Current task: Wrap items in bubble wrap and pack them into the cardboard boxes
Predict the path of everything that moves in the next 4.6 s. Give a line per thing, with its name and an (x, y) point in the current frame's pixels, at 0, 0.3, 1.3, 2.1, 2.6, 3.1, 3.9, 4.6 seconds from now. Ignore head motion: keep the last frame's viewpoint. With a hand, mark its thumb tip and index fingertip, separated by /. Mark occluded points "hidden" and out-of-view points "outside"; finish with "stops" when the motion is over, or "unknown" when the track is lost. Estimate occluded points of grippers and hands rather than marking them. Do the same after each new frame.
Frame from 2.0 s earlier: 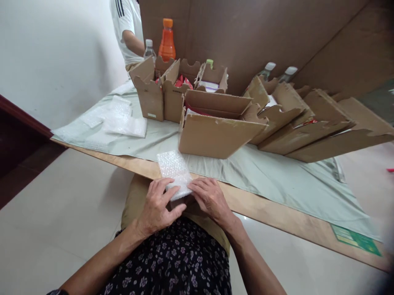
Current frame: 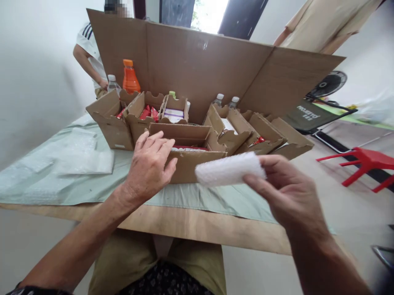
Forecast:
small bubble wrap sheet: (229, 170) (235, 123) (210, 125) (181, 142) (183, 144) (193, 155) stops
cardboard box with red-and-white pouch: (183, 156) (182, 155) (187, 154) (184, 152) (183, 151) (182, 147) (196, 176) (194, 168)
left hand: (174, 156)/(178, 145) (173, 166)/(180, 164) (175, 154)/(181, 160) unknown
right hand: (241, 174)/(244, 166) (248, 130)/(258, 124) (225, 131)/(228, 128) (194, 145)/(200, 148) (193, 145)/(196, 146) (199, 123)/(202, 134) (211, 190)/(212, 184) (232, 161)/(221, 152)

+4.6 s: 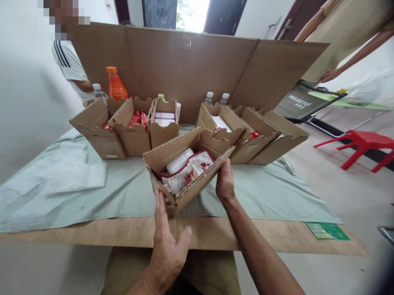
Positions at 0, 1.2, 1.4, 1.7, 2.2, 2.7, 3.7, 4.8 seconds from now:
cardboard box with red-and-white pouch: (188, 172) (194, 157) (195, 151) (195, 140) (193, 133) stops
large bubble wrap sheet: (74, 178) (74, 178) (74, 178) (74, 178) (74, 178) (74, 178) (83, 175) (171, 210)
left hand: (183, 223)/(159, 192) (211, 214)/(198, 182) (213, 202)/(198, 172) (214, 180)/(199, 156) (205, 171)/(198, 151) (191, 255)/(203, 234) (107, 181)/(115, 179) (139, 205)/(142, 207)
right hand: (226, 161)/(215, 151) (222, 154)/(205, 148) (223, 155)/(206, 149) (222, 154)/(206, 156) (218, 155)/(205, 158) (203, 158)/(199, 162) (162, 183)/(164, 173) (207, 199)/(206, 194)

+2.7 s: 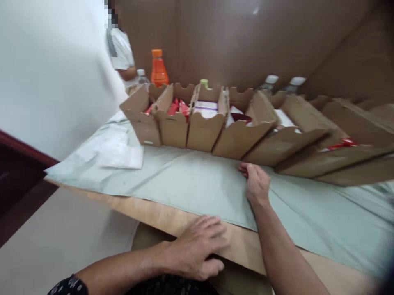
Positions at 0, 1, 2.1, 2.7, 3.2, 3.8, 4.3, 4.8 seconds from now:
large bubble wrap sheet: (121, 157) (124, 158) (200, 210) (214, 217) (204, 199) (194, 199) stops
left hand: (219, 266)/(238, 250) (144, 167)/(150, 167) (169, 196)/(170, 198) (176, 187)/(180, 190) (152, 183)/(153, 185) (170, 206)/(176, 199) (178, 202)/(186, 194) (169, 223)/(175, 202)
right hand: (246, 162)/(239, 165) (194, 180)/(196, 170) (246, 212)/(245, 205) (236, 215)/(237, 193) (273, 221)/(259, 218) (232, 225)/(226, 215) (203, 208)/(196, 193) (230, 248)/(225, 227)

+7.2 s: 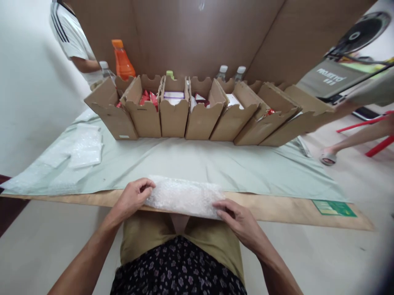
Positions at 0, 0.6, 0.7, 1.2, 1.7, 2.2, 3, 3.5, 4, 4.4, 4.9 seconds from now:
large bubble wrap sheet: (185, 197) (198, 96) (190, 77) (179, 97) (177, 100) (178, 105) (161, 163) (161, 162) (178, 97) stops
cardboard box with white-and-purple packs: (174, 111) (174, 111) (174, 111) (174, 111) (174, 111) (177, 109) (160, 151) (154, 160) (159, 163) (171, 165) (199, 158)
left hand: (151, 188)/(154, 190) (160, 130)/(165, 121) (164, 109)/(168, 100) (173, 88)/(174, 97) (176, 101)/(171, 111) (172, 110)/(173, 113) (125, 168)/(139, 170) (139, 191)/(135, 181) (116, 203)/(106, 183) (161, 191)/(144, 175) (171, 186)/(150, 162)
right hand: (218, 208)/(213, 205) (213, 79)/(211, 69) (202, 57)/(200, 50) (178, 78)/(180, 78) (174, 76)/(175, 76) (179, 84)/(180, 83) (188, 117)/(187, 122) (166, 141)/(180, 144) (204, 131)/(203, 126) (196, 175)/(198, 157) (221, 168)/(220, 155)

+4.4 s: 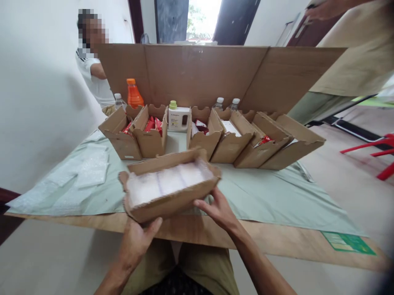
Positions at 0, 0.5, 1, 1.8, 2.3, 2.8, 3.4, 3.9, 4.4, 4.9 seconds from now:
cardboard box with white-and-purple packs: (172, 190) (198, 186) (171, 178) (177, 162) (181, 160) (180, 150) (181, 135) (177, 134) stops
left hand: (161, 217)/(145, 198) (171, 213)/(152, 187) (177, 228)/(149, 201) (185, 222)/(175, 194) (168, 189)/(163, 175) (171, 176)/(167, 165) (171, 157)/(168, 156) (174, 165)/(173, 158) (176, 169)/(177, 160) (145, 188)/(149, 185)
right hand: (196, 202)/(198, 183) (219, 197)/(218, 183) (197, 155)/(192, 145) (191, 166)/(187, 158) unknown

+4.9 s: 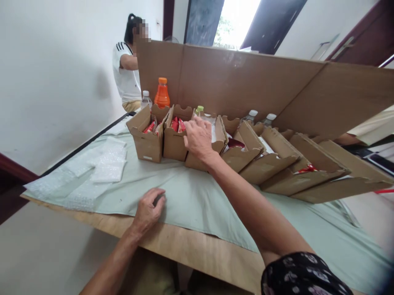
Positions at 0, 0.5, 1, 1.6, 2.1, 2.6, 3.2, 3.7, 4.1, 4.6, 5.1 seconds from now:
cardboard box with red snack packets: (177, 135) (171, 169) (197, 190) (228, 187) (232, 181) (240, 183) (237, 178) (237, 185) stops
bubble wrap sheet: (110, 166) (110, 166) (110, 166) (110, 166) (110, 166) (110, 166) (109, 160) (132, 175) (177, 252) (201, 224) (204, 228)
left hand: (161, 198)/(166, 194) (133, 183)/(130, 176) (154, 207)/(148, 188) (196, 204)/(187, 179) (195, 199)/(194, 184) (190, 200)/(193, 182) (117, 181)/(115, 174) (113, 197)/(117, 196) (152, 261)/(159, 265) (155, 239)/(156, 230) (191, 239)/(200, 230)
right hand: (186, 136)/(181, 128) (184, 185)/(180, 194) (273, 250)/(277, 212) (245, 220)/(253, 206) (236, 214)/(246, 209) (241, 216)/(244, 213) (240, 218)/(244, 215) (252, 226)/(252, 217) (205, 249)/(200, 244) (241, 263)/(228, 255) (225, 256)/(217, 241)

